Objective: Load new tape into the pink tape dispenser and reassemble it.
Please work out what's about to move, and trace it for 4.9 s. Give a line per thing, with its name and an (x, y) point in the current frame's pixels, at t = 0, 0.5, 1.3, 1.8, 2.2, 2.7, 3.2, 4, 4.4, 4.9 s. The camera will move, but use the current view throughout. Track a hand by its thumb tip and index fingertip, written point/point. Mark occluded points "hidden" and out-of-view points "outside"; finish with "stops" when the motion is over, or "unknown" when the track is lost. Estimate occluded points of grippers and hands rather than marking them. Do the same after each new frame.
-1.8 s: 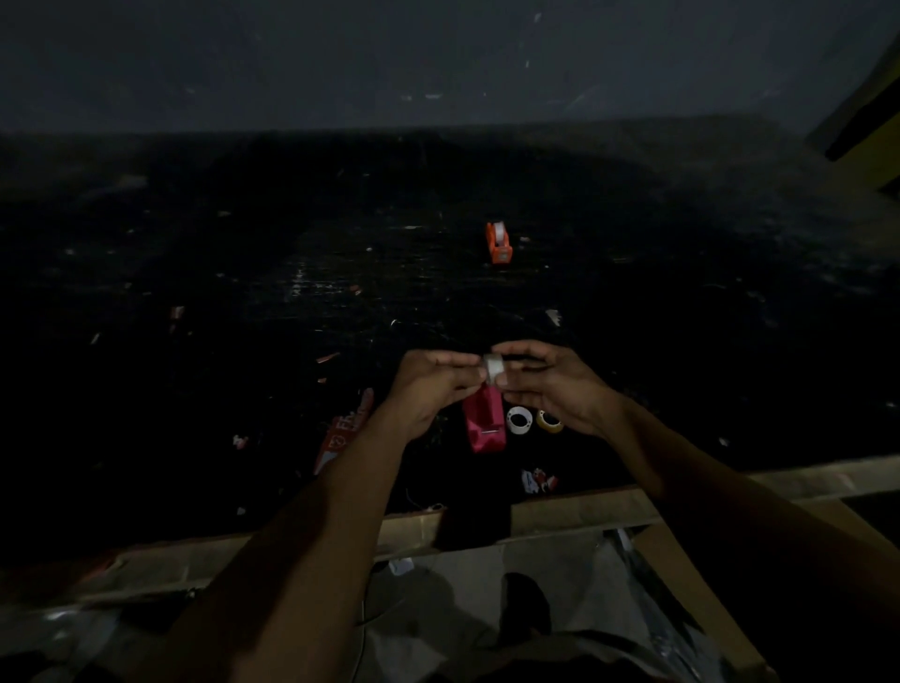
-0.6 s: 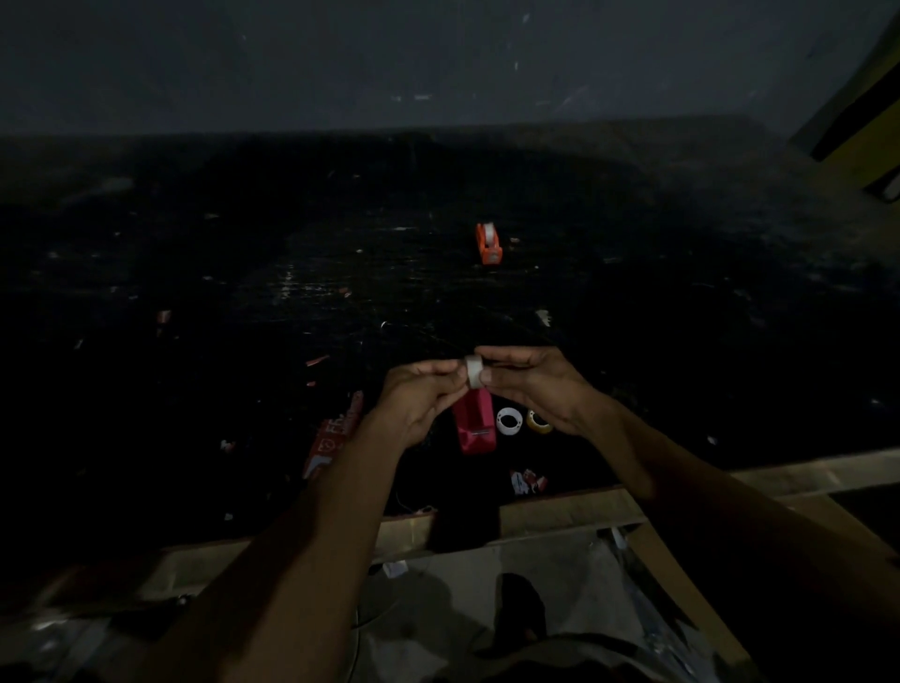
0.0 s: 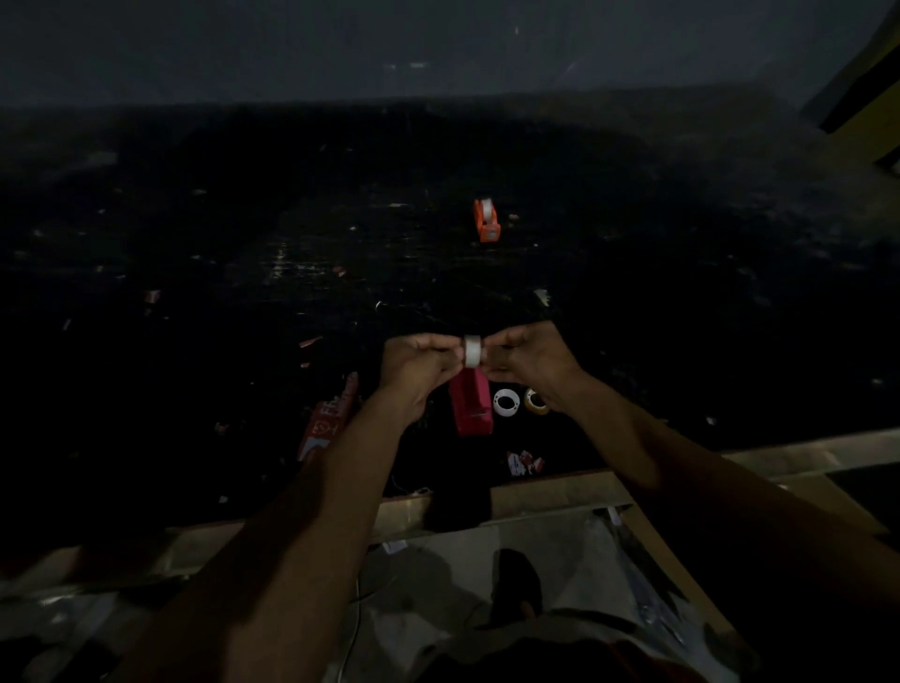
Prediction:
pink tape dispenser: (471, 400) (471, 400) (471, 400) (471, 395) (472, 395) (471, 394) (449, 372) (443, 294) (433, 245) (431, 226)
clear tape roll on spindle: (472, 352) (471, 377) (473, 383) (471, 382) (472, 382) (470, 379) (449, 358) (442, 280) (433, 233) (430, 216)
left hand: (462, 354)/(463, 345) (460, 385)/(460, 374) (476, 388)/(467, 378) (473, 387)/(457, 366) (472, 387)/(459, 376) (472, 388)/(457, 384) (455, 365)/(443, 345) (451, 281)/(437, 270) (436, 236)/(426, 227) (433, 217)/(423, 213)
right hand: (481, 354)/(481, 350) (479, 380)/(480, 378) (484, 393)/(480, 387) (483, 386)/(479, 384) (489, 387)/(483, 383) (489, 384)/(484, 383) (463, 367)/(463, 362) (454, 285)/(451, 283) (444, 236)/(441, 235) (441, 218)/(438, 218)

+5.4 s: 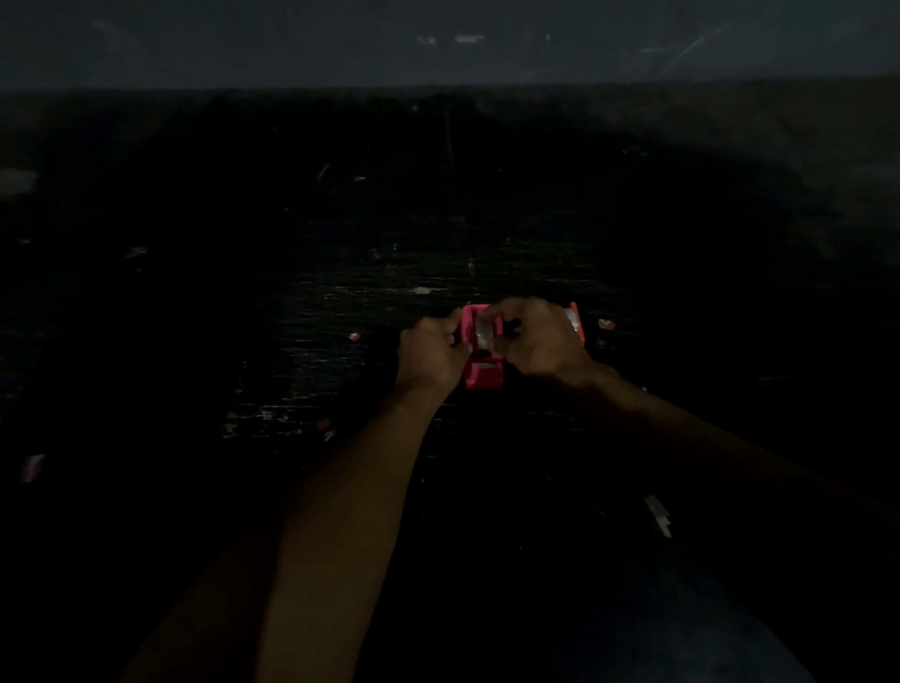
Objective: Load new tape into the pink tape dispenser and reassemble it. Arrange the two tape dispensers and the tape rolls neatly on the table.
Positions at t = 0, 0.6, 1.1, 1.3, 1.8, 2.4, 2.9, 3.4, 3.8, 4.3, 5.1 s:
left hand: (470, 349)/(463, 314) (458, 344)/(461, 314) (468, 347)/(465, 317) (456, 346)/(458, 316) (469, 346)/(457, 307) (471, 348)/(458, 307) (471, 345)/(461, 308) (472, 348)/(460, 310) (470, 347)/(453, 311) (470, 401)/(461, 360) outside
right hand: (487, 334)/(481, 322) (489, 316)/(481, 315) (484, 311)/(476, 316) (489, 330)/(482, 332) (497, 383)/(486, 364) (501, 398)/(502, 392) (497, 382)/(492, 349) (489, 379)/(490, 365) (489, 380)/(495, 360) (549, 425)/(571, 368) outside

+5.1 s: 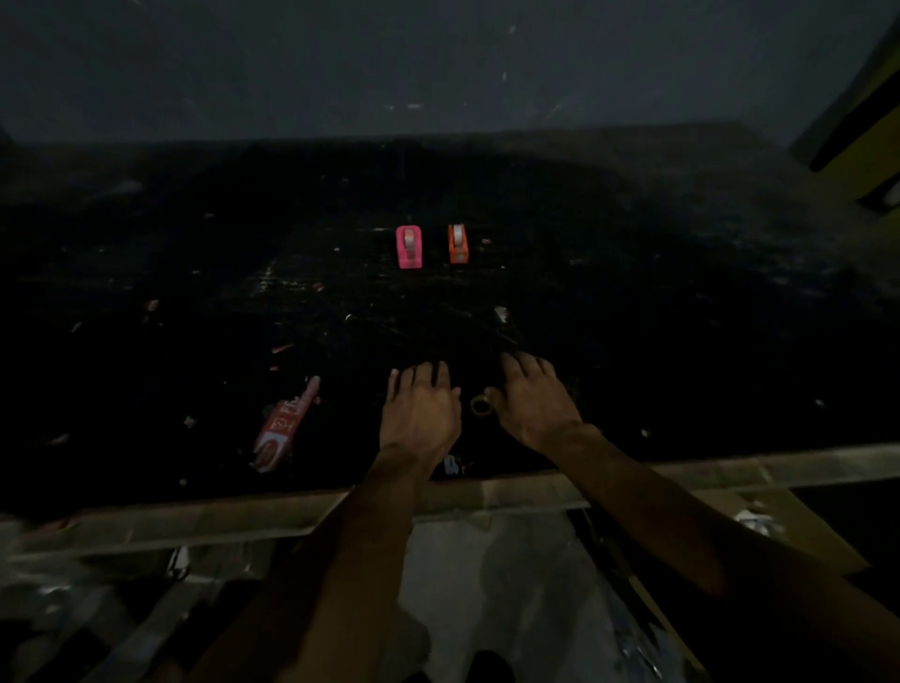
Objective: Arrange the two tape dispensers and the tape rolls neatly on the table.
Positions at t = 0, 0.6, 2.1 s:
white tape roll: (450, 408) (450, 408) (327, 247)
yellowish tape roll: (482, 406) (481, 405) (364, 246)
left hand: (454, 389)/(438, 360) (455, 421)/(443, 388) (323, 248)/(321, 233)
right hand: (488, 388)/(509, 354) (479, 415)/(487, 388) (359, 245)/(369, 243)

